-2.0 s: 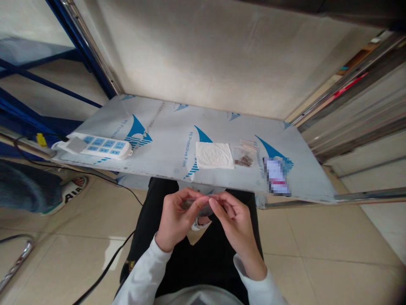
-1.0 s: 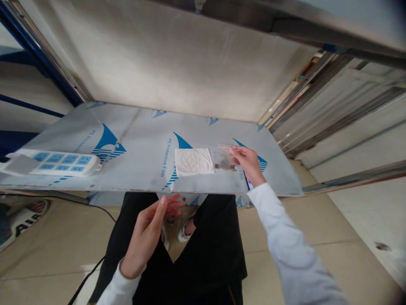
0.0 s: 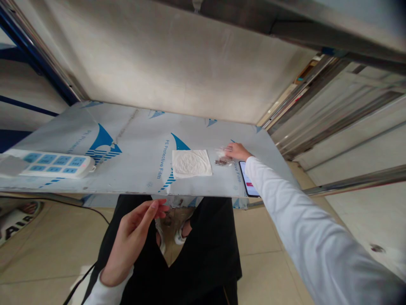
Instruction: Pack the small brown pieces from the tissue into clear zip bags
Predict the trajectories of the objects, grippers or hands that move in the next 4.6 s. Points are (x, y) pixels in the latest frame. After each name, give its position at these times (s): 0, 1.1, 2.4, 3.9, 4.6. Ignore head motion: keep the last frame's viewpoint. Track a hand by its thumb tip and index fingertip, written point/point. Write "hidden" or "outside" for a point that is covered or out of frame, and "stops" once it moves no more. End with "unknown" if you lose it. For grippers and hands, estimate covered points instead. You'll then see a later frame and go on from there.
clear zip bag: (222, 156) (149, 148) (138, 158) (175, 225) (181, 216)
clear zip bag with brown pieces: (222, 161) (122, 161) stops
clear zip bag with brown pieces: (223, 157) (142, 152) stops
left hand: (159, 205)/(164, 202) (120, 195)/(127, 192) (139, 170)/(139, 164) (180, 211)/(178, 217) (176, 205)/(177, 199)
right hand: (224, 152)/(226, 150) (147, 152)/(155, 140) (178, 203)/(172, 199) (181, 214)/(173, 218) (194, 207)/(192, 212)

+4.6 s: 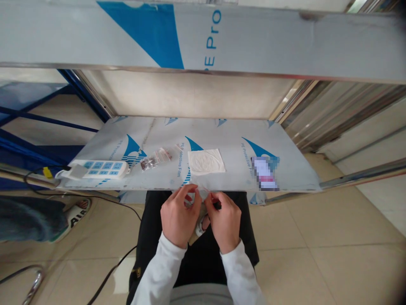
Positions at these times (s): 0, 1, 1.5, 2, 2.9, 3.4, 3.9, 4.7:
clear zip bag: (200, 203) (201, 194) (208, 159) (206, 158) (204, 158) (204, 157) (213, 156) (227, 155)
left hand: (196, 194)/(196, 190) (212, 209)/(205, 176) (181, 195)/(176, 187) (177, 195)/(174, 188) (175, 196)/(173, 190) (173, 196)/(172, 190) (189, 183)/(188, 178) (169, 193)/(172, 191)
right hand: (210, 197)/(209, 201) (201, 202)/(200, 184) (213, 163)/(209, 155) (212, 159)/(207, 155) (209, 154)/(206, 155) (206, 152)/(206, 154) unknown

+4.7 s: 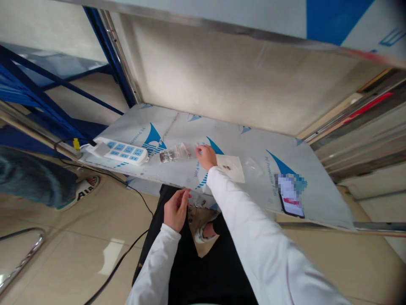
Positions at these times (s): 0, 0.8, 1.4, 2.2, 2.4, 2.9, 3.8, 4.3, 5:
clear zip bag: (185, 152) (184, 150) (205, 203) (222, 210) (227, 208) (229, 168) (230, 156) (235, 156) (235, 156)
clear zip bag: hidden hidden hidden hidden hidden hidden hidden (177, 155) (183, 167)
left hand: (189, 193)/(190, 192) (181, 194)/(182, 192) (209, 200)/(209, 203) (215, 206)/(215, 206) (220, 207)/(220, 208) (205, 198)/(205, 201) (188, 199)/(189, 199) (182, 197)/(183, 197) (175, 187)/(174, 184)
right hand: (200, 150)/(199, 149) (192, 150)/(192, 150) (210, 212)/(208, 205) (230, 216)/(234, 209) (217, 229)/(229, 189) (232, 174)/(228, 164) (226, 155)/(234, 145) (176, 157)/(179, 160) (181, 167)/(179, 167)

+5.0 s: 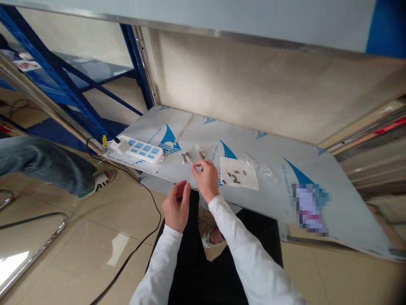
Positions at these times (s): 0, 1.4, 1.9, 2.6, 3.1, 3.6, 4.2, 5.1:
clear zip bag: (197, 168) (239, 224) (245, 225) (241, 194) (242, 168) (263, 165) (267, 167) (273, 170)
clear zip bag: (186, 158) (186, 158) (186, 158) (186, 158) (186, 158) (186, 158) (186, 158) (202, 199)
left hand: (190, 187)/(188, 184) (232, 217)/(229, 222) (240, 220)/(238, 223) (233, 205)/(226, 208) (214, 206)/(212, 211) (209, 205)/(207, 211) (207, 206)/(205, 211) (202, 192)/(203, 194)
right hand: (195, 167)/(194, 167) (247, 225)/(247, 225) (239, 243)/(239, 209) (245, 198)/(246, 187) (248, 173)/(243, 169) (260, 171)/(261, 160) (245, 148)/(244, 144) (204, 200)/(202, 199)

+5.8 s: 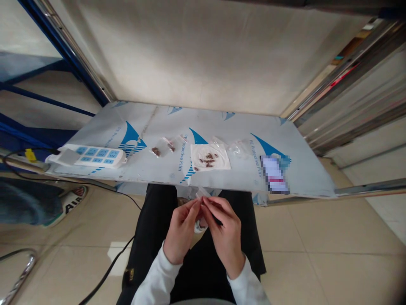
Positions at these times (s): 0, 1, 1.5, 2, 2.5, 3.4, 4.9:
clear zip bag: (202, 200) (203, 213) (217, 168) (213, 151) (238, 143) hidden hidden
clear zip bag: hidden hidden hidden hidden hidden (223, 139) (202, 208)
left hand: (204, 202)/(210, 200) (202, 207)/(203, 216) (181, 197)/(180, 200) (174, 200)/(176, 204) (172, 200)/(173, 204) (154, 203)/(158, 206) (207, 210)/(206, 216)
right hand: (206, 210)/(201, 198) (198, 234)/(197, 197) (214, 174)/(212, 165) (217, 156)/(212, 151) (234, 150)/(239, 136) (224, 140)/(220, 134) (206, 219)/(203, 217)

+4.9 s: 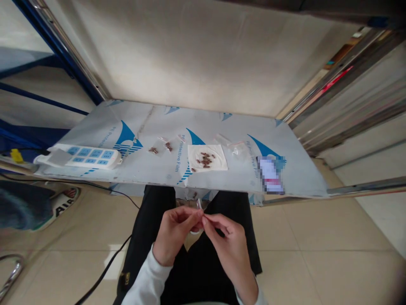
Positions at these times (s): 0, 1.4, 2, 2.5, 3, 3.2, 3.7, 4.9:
clear zip bag: (199, 209) (213, 153) (207, 152) (207, 154) (213, 151) (218, 147) (205, 149) (211, 154)
left hand: (204, 212)/(203, 218) (179, 203)/(177, 217) (176, 204)/(175, 216) (177, 205)/(176, 217) (173, 206)/(174, 217) (176, 207)/(176, 218) stops
right hand: (203, 221)/(200, 218) (214, 159)/(213, 152) (212, 155)/(210, 153) (210, 150)/(210, 154) (218, 154)/(210, 146) (222, 152)/(214, 145) (208, 151)/(202, 150) (210, 154)/(209, 155)

